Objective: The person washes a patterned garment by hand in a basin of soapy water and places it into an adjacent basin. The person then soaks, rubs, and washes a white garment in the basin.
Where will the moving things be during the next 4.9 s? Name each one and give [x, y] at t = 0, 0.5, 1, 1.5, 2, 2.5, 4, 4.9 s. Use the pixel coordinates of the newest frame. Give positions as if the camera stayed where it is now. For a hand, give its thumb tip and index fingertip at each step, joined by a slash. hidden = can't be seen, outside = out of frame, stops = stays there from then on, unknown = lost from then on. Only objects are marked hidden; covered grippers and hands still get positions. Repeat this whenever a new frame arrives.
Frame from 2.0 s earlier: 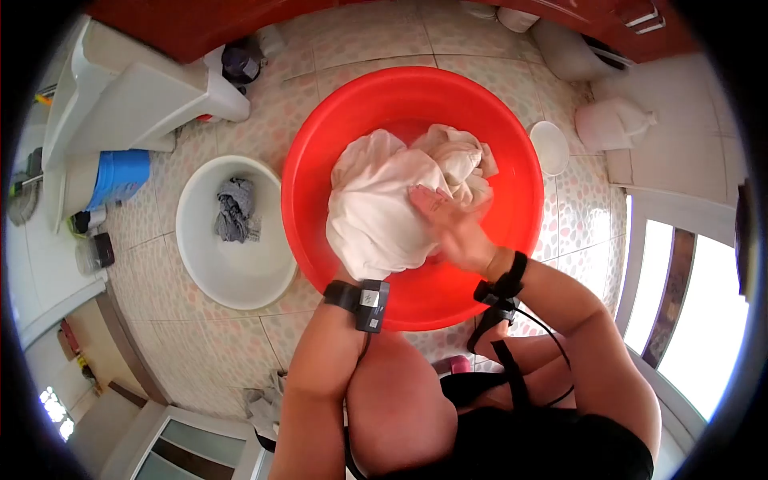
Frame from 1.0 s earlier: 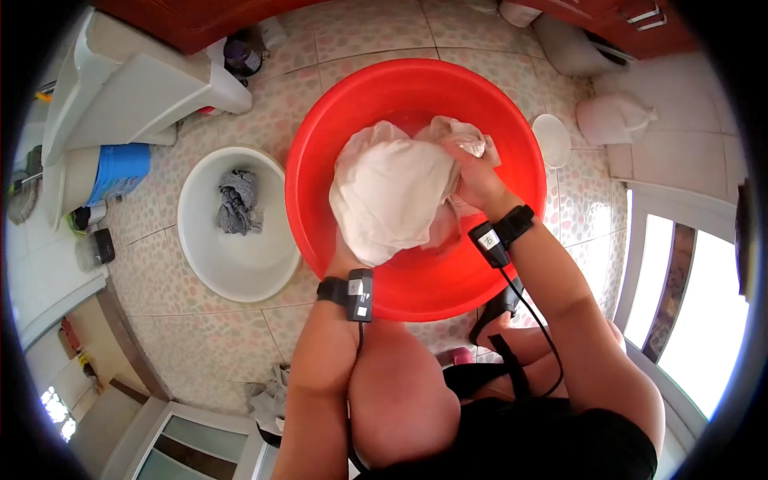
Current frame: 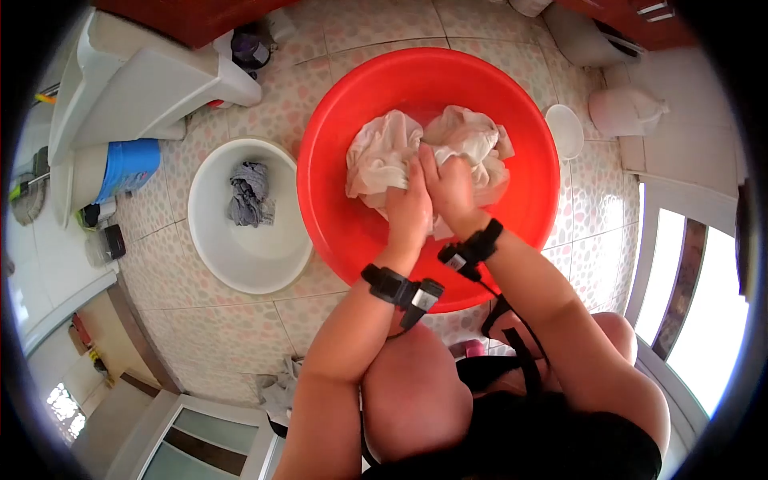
left hand: [409, 155]/[414, 154] [405, 154]/[416, 161] [399, 152]/[411, 157] [402, 155]/[415, 169] [408, 161]/[422, 173] [410, 161]/[415, 165] [395, 151]/[400, 153] [408, 160]/[428, 159]
right hand: [417, 157]/[421, 177] [410, 159]/[421, 173] [409, 165]/[417, 172] [411, 171]/[416, 176] [414, 168]/[423, 177] [419, 163]/[431, 165] [451, 132]/[438, 151] [454, 178]/[442, 167]

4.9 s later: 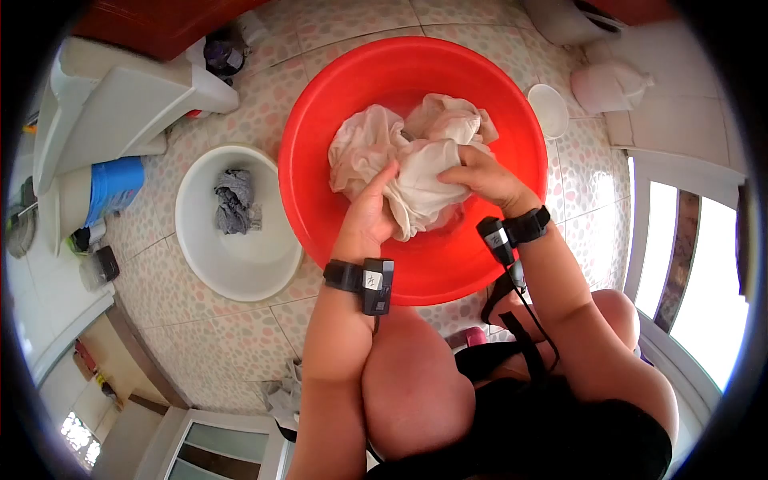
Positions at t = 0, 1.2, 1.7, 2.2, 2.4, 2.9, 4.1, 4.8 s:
white garment: [413, 162] [436, 142] [440, 138] [461, 144] [480, 159] [482, 167] [517, 182] [505, 192]
left hand: [390, 153]/[410, 149] [402, 139]/[418, 145] [387, 139]/[407, 143] [402, 127]/[403, 122] [380, 132]/[418, 136] [411, 160]/[415, 159] [458, 107]/[448, 110] [482, 127]/[510, 147]
right hand: [439, 167]/[425, 157] [402, 147]/[411, 150] [406, 138]/[417, 157] [400, 139]/[409, 146] [412, 148]/[419, 145] [420, 159]/[423, 177] [581, 106]/[547, 129] [521, 185]/[500, 196]

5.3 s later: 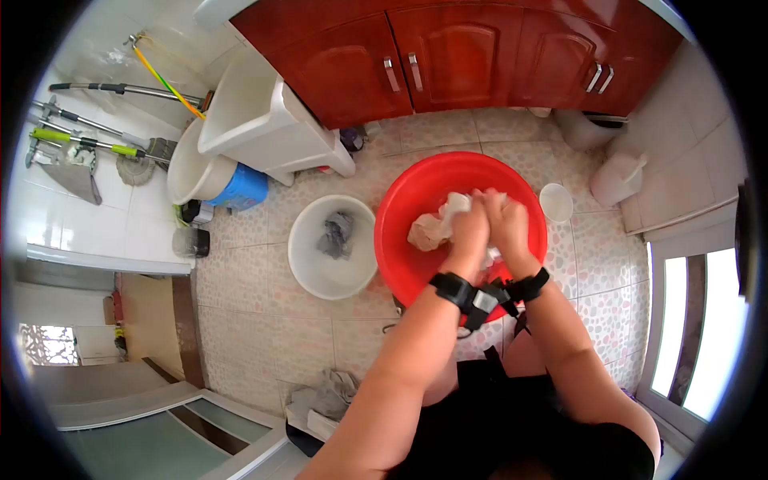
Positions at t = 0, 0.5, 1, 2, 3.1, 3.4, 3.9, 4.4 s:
white garment: [450, 223] [460, 225] [446, 222] [470, 220] [497, 212] [496, 211] [496, 210] [478, 217]
left hand: [477, 184]/[487, 199] [494, 193]/[500, 208] [477, 186]/[492, 213] [496, 186]/[495, 202] [452, 178]/[459, 182] [467, 189]/[466, 175] [470, 190]/[472, 177] [453, 212]/[439, 211]
right hand: [487, 191]/[489, 209] [505, 182]/[502, 202] [492, 199]/[490, 214] [512, 178]/[504, 197] [557, 172]/[540, 171] [549, 170]/[535, 169] [545, 171]/[532, 172] [517, 224]/[527, 217]

